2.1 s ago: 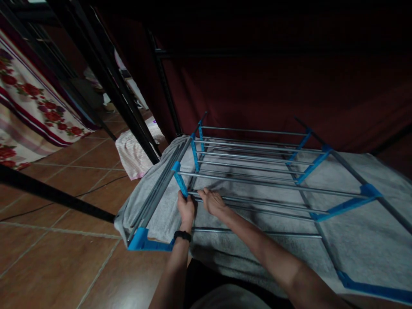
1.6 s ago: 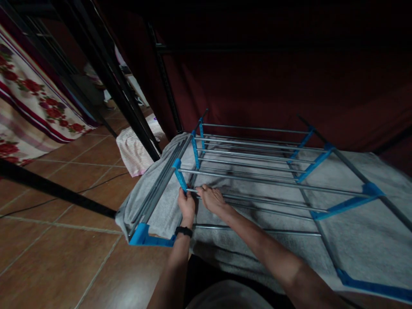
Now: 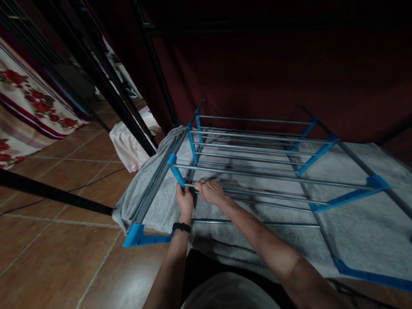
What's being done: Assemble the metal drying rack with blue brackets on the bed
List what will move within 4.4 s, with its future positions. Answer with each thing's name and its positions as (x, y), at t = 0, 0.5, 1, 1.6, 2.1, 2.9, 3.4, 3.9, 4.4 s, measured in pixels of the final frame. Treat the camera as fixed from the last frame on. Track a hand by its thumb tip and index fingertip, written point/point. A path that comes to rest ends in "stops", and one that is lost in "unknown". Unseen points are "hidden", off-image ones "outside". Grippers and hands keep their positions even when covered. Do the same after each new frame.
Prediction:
metal rack with blue brackets: (256, 167) (247, 167) (254, 163) (245, 163) stops
thin metal rod: (252, 194) (250, 192) (252, 191) (247, 190) (247, 187) (248, 191) stops
right hand: (196, 188)/(195, 189) (196, 188)/(196, 188) (249, 205)/(242, 199) (317, 221)/(317, 209) (317, 218)/(313, 207) (315, 216)/(311, 208) (314, 218)/(310, 207) unknown

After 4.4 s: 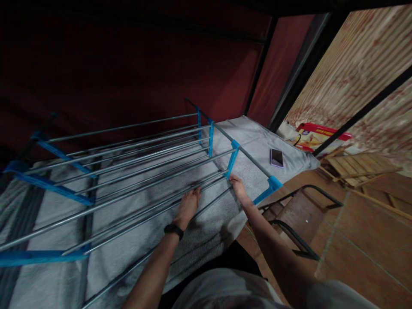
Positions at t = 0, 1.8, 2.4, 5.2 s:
left hand: (200, 196)/(201, 189) (183, 218)/(184, 208) (163, 214)/(164, 208) (157, 221)/(162, 211)

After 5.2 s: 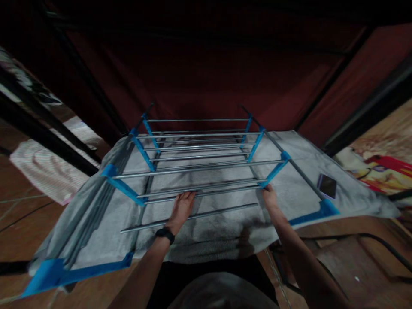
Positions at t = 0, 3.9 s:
thin metal rod: (203, 186) (213, 187)
left hand: (193, 199)/(197, 193) (147, 208)/(146, 204)

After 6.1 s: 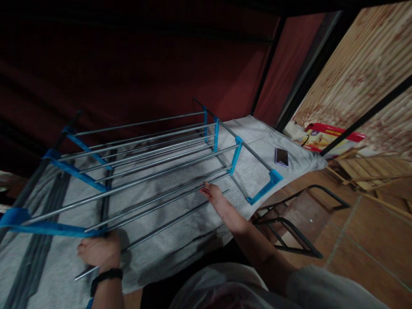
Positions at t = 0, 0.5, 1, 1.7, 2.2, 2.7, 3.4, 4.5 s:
metal rack with blue brackets: (175, 163) (175, 164) (167, 167) (170, 169) (172, 168) stops
thin metal rod: (171, 223) (171, 223) (171, 223) (171, 223) (170, 226) (175, 216) (180, 207) (180, 220)
left hand: (111, 234)/(92, 235) (112, 235)/(93, 235) (106, 234)/(97, 235) (99, 236)/(95, 231) (165, 232)/(165, 220) (170, 226)/(178, 215) (180, 214)/(183, 206) (184, 223)/(187, 216)

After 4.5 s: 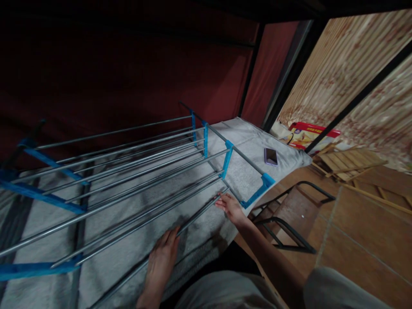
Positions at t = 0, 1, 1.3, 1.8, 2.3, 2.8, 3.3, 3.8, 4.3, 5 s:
thin metal rod: (171, 236) (184, 252) (186, 256) (188, 252) (187, 250) (187, 251) (187, 251) (186, 253) (187, 260) (187, 262)
left hand: (177, 238)/(180, 229) (188, 255)/(193, 244) (190, 257)/(195, 246) (187, 256)/(192, 244) (188, 256)/(193, 244) (189, 255)/(193, 243) (189, 254)/(195, 244) (191, 252)/(197, 243) (195, 261)/(197, 243) outside
right hand: (220, 194)/(221, 197) (253, 216)/(252, 209) (248, 215)/(243, 204) (247, 214)/(244, 204) (247, 213)/(244, 206) (248, 214)/(244, 206) (248, 215)/(244, 207) (248, 216)/(244, 205) (238, 243)/(236, 233) (142, 306)/(126, 306)

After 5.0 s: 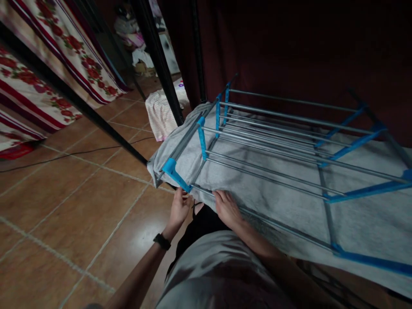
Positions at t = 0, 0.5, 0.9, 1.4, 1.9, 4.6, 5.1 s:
left hand: (190, 196)/(187, 188) (188, 191)/(189, 187) (189, 193)/(191, 189) (191, 193)/(192, 191) (192, 194)/(193, 192) (202, 180)/(200, 177) unknown
right hand: (218, 202)/(212, 194) (217, 203)/(207, 194) (216, 204)/(208, 196) (214, 203)/(208, 197) (215, 204)/(209, 197) (351, 241)/(354, 233) unknown

